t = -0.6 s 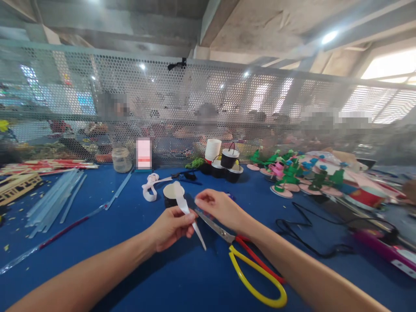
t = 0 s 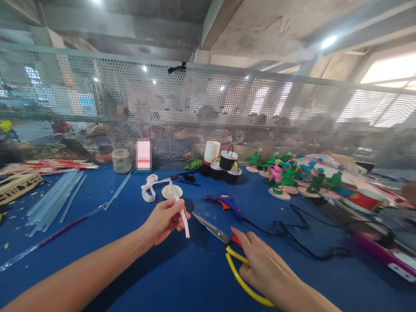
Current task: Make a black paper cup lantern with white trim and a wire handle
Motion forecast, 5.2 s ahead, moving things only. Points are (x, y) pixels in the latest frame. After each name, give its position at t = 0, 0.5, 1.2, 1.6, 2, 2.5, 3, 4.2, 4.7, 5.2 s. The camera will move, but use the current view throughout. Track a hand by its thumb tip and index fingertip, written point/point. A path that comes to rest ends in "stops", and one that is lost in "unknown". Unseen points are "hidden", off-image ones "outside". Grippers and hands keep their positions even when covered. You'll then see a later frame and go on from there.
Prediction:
white ribbon strip: (179, 206) (174, 194) (185, 205) (177, 193) (169, 186) (167, 184) (170, 189) (168, 187) stops
red and yellow handled scissors: (230, 243) (232, 224) (205, 213) (210, 219) (212, 239) (211, 237) (212, 238) (213, 243) stops
left hand: (187, 199)/(184, 210) (182, 194)/(180, 192) (199, 214)/(198, 217) (180, 192)/(182, 190) (167, 182)/(169, 180) (173, 185)/(175, 183) (180, 192)/(183, 191) (183, 196)/(182, 194) stops
right hand: (251, 263)/(230, 231) (231, 226)/(220, 223) (191, 221)/(197, 208) (216, 224)/(203, 217) (235, 229)/(205, 249) (226, 226)/(204, 250) (225, 227)/(205, 250) (219, 233)/(206, 255) (219, 234)/(205, 256) (223, 236)/(206, 254)

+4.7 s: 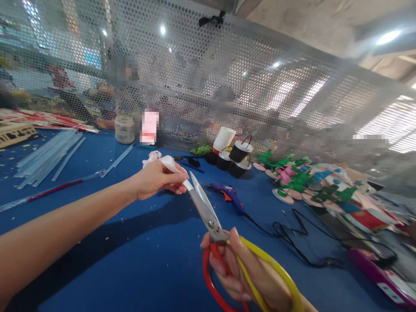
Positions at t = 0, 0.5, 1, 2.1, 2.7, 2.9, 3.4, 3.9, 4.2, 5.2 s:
white ribbon strip: (170, 164) (171, 164) (182, 185) (187, 172) (175, 160) (176, 161) (178, 165) stops
red and yellow handled scissors: (221, 238) (222, 239) (235, 212) (229, 219) (218, 240) stops
left hand: (191, 178)/(187, 178) (192, 176)/(188, 177) (211, 209)/(206, 215) (203, 186)/(195, 193) (180, 162)/(179, 166) (182, 165)/(182, 169) (190, 176)/(186, 179) stops
right hand: (227, 226)/(203, 243) (231, 229)/(204, 241) (214, 221)/(215, 204) (223, 222)/(209, 215) (231, 233)/(201, 241) (231, 230)/(201, 240) (228, 226)/(202, 240) (229, 223)/(203, 242) (228, 223)/(202, 241) (235, 231)/(204, 244)

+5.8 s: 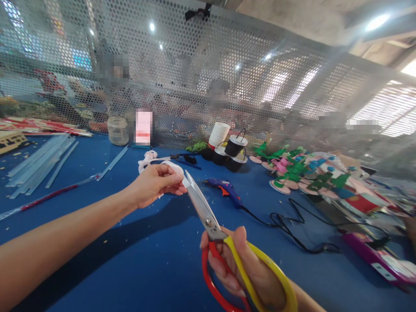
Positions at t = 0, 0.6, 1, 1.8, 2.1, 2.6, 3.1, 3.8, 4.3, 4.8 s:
left hand: (186, 178)/(180, 181) (186, 181)/(183, 185) (186, 184)/(184, 186) (188, 184)/(183, 188) (188, 185)/(183, 190) (187, 188)/(185, 192) (189, 189)/(186, 193) (188, 183)/(184, 179) (187, 184)/(189, 176) (185, 177)/(184, 177)
right hand: (235, 224)/(204, 244) (238, 223)/(203, 248) (227, 221)/(203, 246) (227, 223)/(203, 242) (226, 223)/(204, 243) (228, 224)/(204, 244) (223, 223)/(203, 242) (225, 226)/(205, 245) (222, 228)/(204, 245) (221, 229)/(203, 246)

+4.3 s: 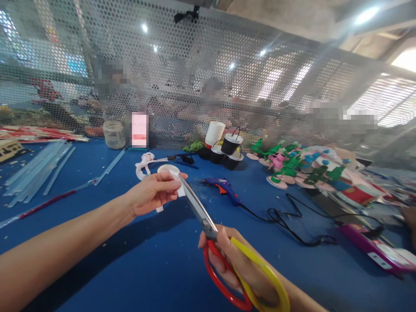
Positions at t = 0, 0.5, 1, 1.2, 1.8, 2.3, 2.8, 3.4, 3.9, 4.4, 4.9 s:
left hand: (182, 185)/(184, 177) (180, 178)/(179, 178) (183, 179)/(180, 181) (182, 180)/(180, 181) (184, 183)/(179, 186) (186, 185)/(182, 183) (182, 184)/(179, 184) (182, 177)/(179, 183) (185, 183)/(179, 192) stops
right hand: (217, 226)/(201, 244) (216, 227)/(201, 245) (228, 230)/(202, 243) (225, 224)/(201, 241) (219, 221)/(200, 240) (215, 221)/(199, 241) (221, 225)/(203, 242) (226, 226)/(203, 242) (224, 225)/(202, 239) (222, 232)/(202, 239) (218, 229)/(205, 238)

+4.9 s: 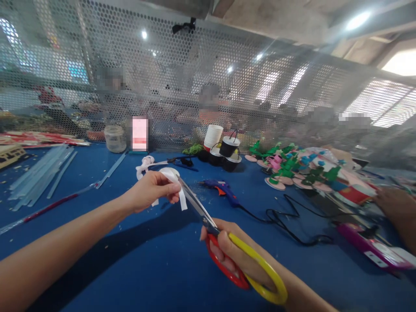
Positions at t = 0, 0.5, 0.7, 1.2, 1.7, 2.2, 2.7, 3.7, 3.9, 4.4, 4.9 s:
white ribbon strip: (174, 178) (173, 180) (173, 180) (177, 181) (176, 181) (177, 182) (176, 183) (179, 187) stops
left hand: (185, 188)/(179, 195) (185, 191)/(182, 196) (185, 191)/(181, 197) (185, 186)/(183, 190) (180, 182)/(182, 177) (182, 183)/(180, 184) (184, 189)/(181, 189) (183, 193)/(184, 196) (183, 194)/(184, 195) (180, 187)/(185, 180) (181, 184)/(178, 188)
right hand: (216, 229)/(204, 238) (214, 229)/(207, 243) (215, 229)/(205, 241) (214, 225)/(205, 241) (218, 231)/(205, 245) (224, 234)/(204, 244) (224, 236)/(202, 244) (220, 236)/(204, 245) (217, 235)/(207, 246) (220, 231)/(207, 249) (224, 239)/(204, 245)

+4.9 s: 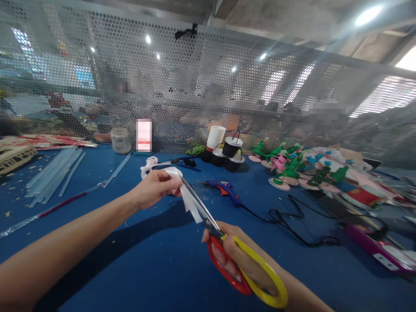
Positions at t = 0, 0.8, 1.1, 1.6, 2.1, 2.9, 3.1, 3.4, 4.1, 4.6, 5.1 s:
white ribbon strip: (183, 188) (185, 189) (186, 189) (187, 192) (186, 188) (184, 190) (186, 191) (187, 192) (189, 195) (191, 201) (192, 202)
left hand: (183, 182)/(180, 186) (187, 185)/(180, 192) (188, 186)/(181, 192) (189, 190)/(186, 193) (186, 190)/(191, 174) (184, 179)/(180, 183) (185, 183)/(180, 186) (187, 186)/(183, 187) (189, 191)/(185, 192) (185, 191)/(184, 192) (187, 194)/(187, 190)
right hand: (224, 234)/(206, 240) (221, 229)/(207, 241) (218, 227)/(206, 241) (220, 230)/(207, 241) (218, 228)/(208, 242) (224, 234)/(205, 242) (227, 239)/(205, 241) (224, 236)/(205, 241) (222, 231)/(206, 242) (222, 238)/(206, 242) (217, 232)/(208, 244)

